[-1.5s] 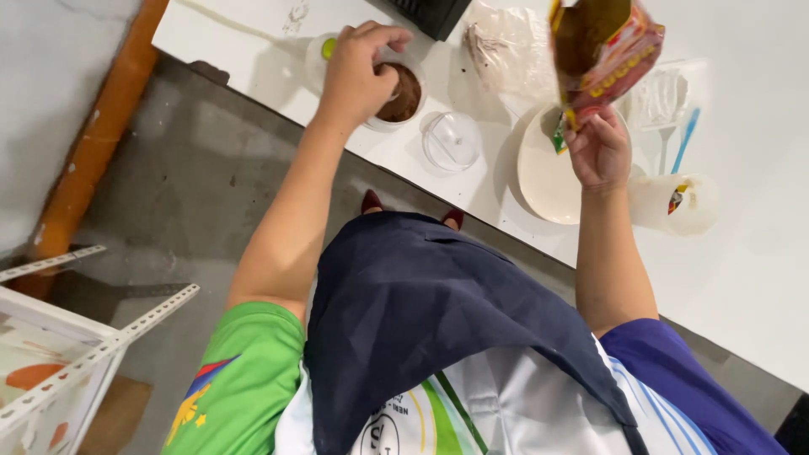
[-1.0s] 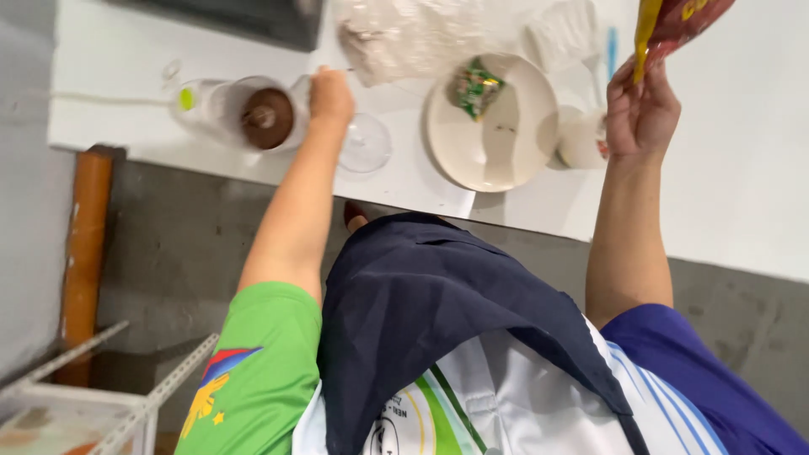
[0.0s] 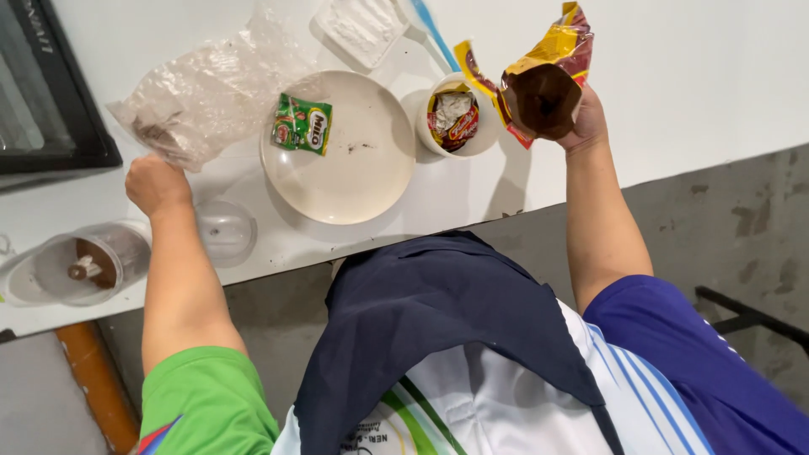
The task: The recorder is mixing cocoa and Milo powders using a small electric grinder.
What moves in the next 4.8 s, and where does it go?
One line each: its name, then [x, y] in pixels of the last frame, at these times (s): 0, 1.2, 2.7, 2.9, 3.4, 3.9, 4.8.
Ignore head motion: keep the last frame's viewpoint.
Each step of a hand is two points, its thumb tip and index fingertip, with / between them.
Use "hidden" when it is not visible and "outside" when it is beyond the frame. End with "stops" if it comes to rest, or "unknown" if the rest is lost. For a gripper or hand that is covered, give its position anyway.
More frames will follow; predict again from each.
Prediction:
red and yellow cocoa packet: [541, 83] [197, 166] [110, 193] [208, 117] outside [488, 50] [488, 50]
clear round grinder lid: [225, 233] [225, 233] [225, 233] [225, 233] [222, 223] [193, 209] [62, 285]
small white electric grinder with green button: [73, 268] [73, 268] [73, 268] [73, 268] [73, 268] [73, 268] [53, 286]
left hand: [166, 162]/[163, 168] [42, 212]/[47, 201] outside [16, 286]/outside [201, 237]/[202, 225] [210, 238]/[173, 223] [29, 324]/outside
right hand: [578, 86]/[572, 60] [246, 161]/[216, 136] [164, 176]/[145, 166] [241, 146]/[222, 120] [585, 46]/[580, 47] [524, 41]/[522, 11] [71, 317]/outside

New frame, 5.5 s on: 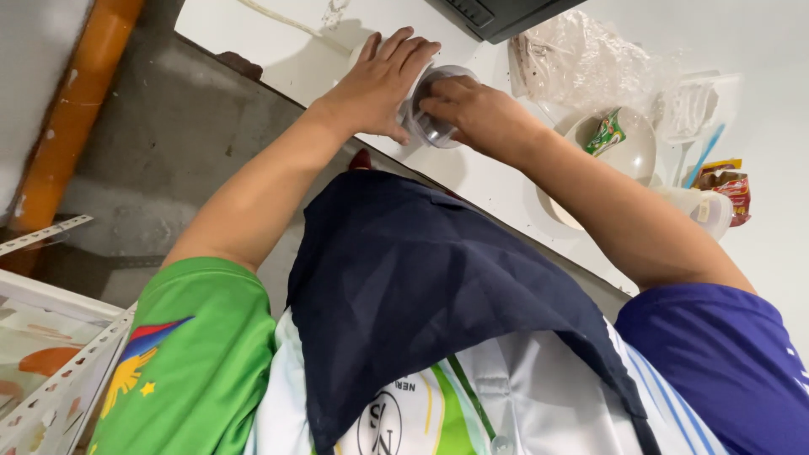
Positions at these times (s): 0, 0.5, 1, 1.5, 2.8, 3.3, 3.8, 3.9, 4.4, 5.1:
clear round grinder lid: [442, 106] [440, 103] [450, 101] [556, 116] [513, 153] [513, 153] [513, 153] [513, 153] [493, 103] [443, 97]
left hand: [403, 142]/[434, 46] [414, 145]/[430, 50] [409, 143]/[428, 47] [417, 142]/[482, 82] unknown
right hand: [454, 135]/[422, 107] [457, 137]/[424, 104] [476, 125]/[444, 100] [551, 134]/[583, 95] [427, 141]/[470, 44] [437, 143]/[448, 45] [488, 114]/[519, 65] [511, 145]/[536, 109] [492, 124]/[516, 80] [459, 123]/[424, 98]

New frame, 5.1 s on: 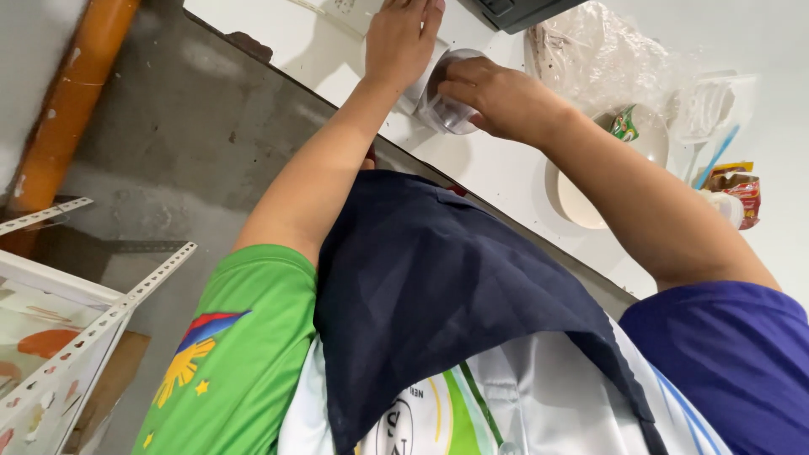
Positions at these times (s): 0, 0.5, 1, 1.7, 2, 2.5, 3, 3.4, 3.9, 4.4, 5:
left hand: [437, 3]/[430, 9] [408, 1]/[422, 1] [398, 54]/[418, 27] [390, 50]/[399, 20] [384, 50]/[378, 31] [380, 36]/[364, 25] [374, 29]/[356, 19] [372, 25]/[352, 21] [371, 38]/[350, 26] [378, 45]/[362, 36] [379, 46]/[360, 35]
right hand: [474, 119]/[439, 92] [435, 107]/[477, 72] [435, 107]/[480, 71] [476, 152]/[504, 90] [502, 163]/[500, 165] [527, 187]/[524, 199] [502, 197]/[512, 200] [502, 194]/[512, 197] [502, 197]/[511, 199] [506, 195]/[512, 200] [522, 191]/[523, 193]

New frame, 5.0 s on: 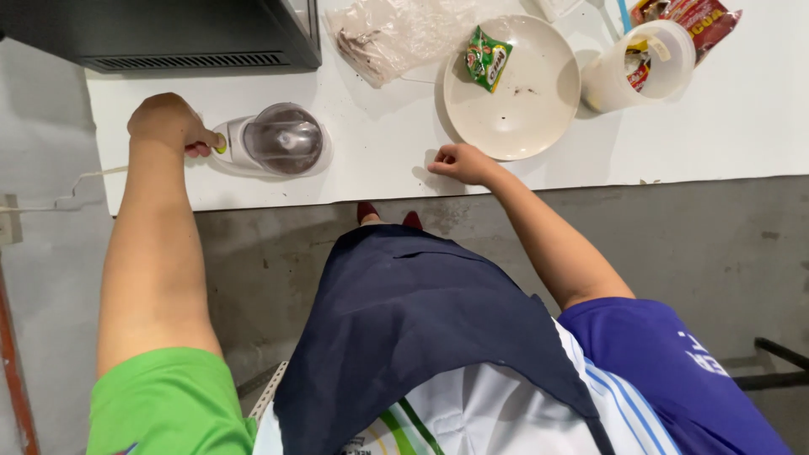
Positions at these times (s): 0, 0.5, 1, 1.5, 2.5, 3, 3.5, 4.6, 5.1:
blue-handled spatula: [624, 15] [624, 15] outside [548, 62] [538, 77] stops
translucent rectangular tub lid: hidden hidden hidden hidden [431, 4] [441, 23] outside outside outside
left hand: [220, 149]/[196, 155] [223, 148]/[210, 149] [217, 156]/[211, 156] [213, 160]/[204, 165] [226, 152]/[217, 158] [220, 153]/[213, 160] [226, 157]/[211, 162] [228, 145]/[216, 158] [232, 140]/[222, 150]
right hand: [432, 167]/[442, 166] [595, 5]/[605, 2] [622, 23]/[629, 16] [556, 62]/[546, 64] [467, 1]/outside [465, 10]/outside outside outside outside

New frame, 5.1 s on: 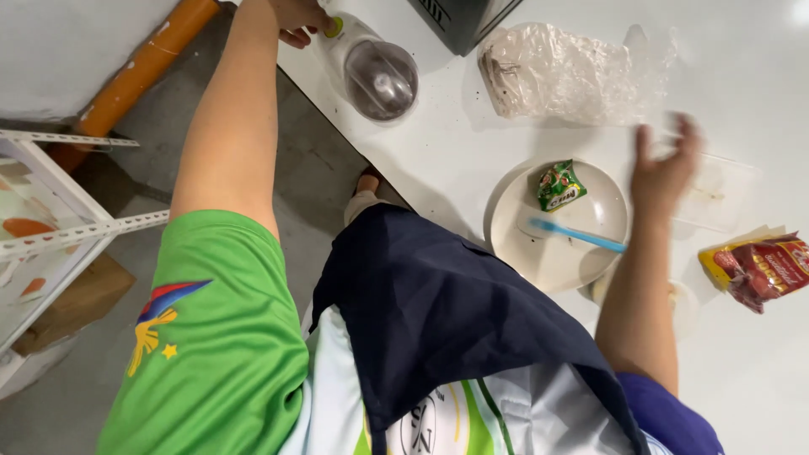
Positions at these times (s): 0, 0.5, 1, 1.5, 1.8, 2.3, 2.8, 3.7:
clear round grinder lid: [382, 80] [369, 74] [369, 72] [365, 69] [364, 65] [356, 68] [348, 73] [440, 160]
small white electric grinder with green button: [364, 63] [351, 57] [352, 56] [360, 62] [356, 59] [351, 61] [345, 66] [363, 72]
left hand: [337, 31]/[321, 28] [337, 36]/[324, 40] [332, 32]/[307, 38] [342, 46]/[337, 16] [329, 35]/[324, 19] [329, 39]/[316, 25] [348, 113]/[371, 32] [342, 112]/[374, 33]
right hand: [629, 142]/[668, 127] [359, 99]/[375, 46] [346, 81]/[379, 47] [348, 84]/[382, 45] [347, 77]/[384, 42] [348, 86]/[374, 41] [361, 104]/[368, 49] [441, 180]/[457, 143]

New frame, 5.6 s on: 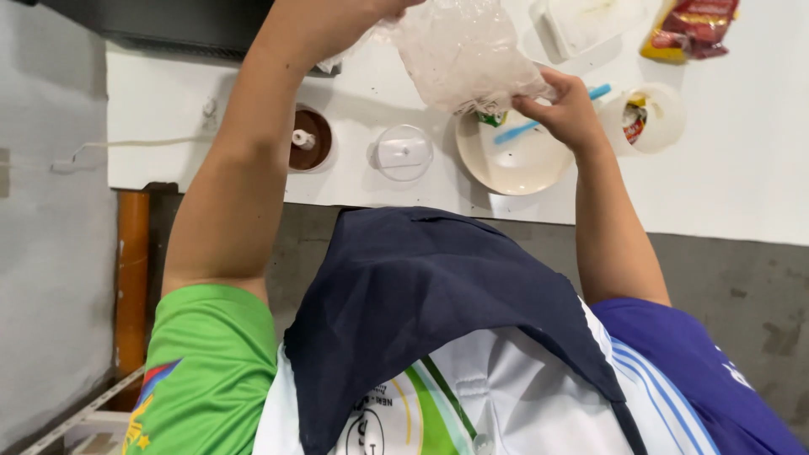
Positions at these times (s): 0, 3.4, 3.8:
crumpled clear plastic bag: [461, 53] [321, 60] [338, 86]

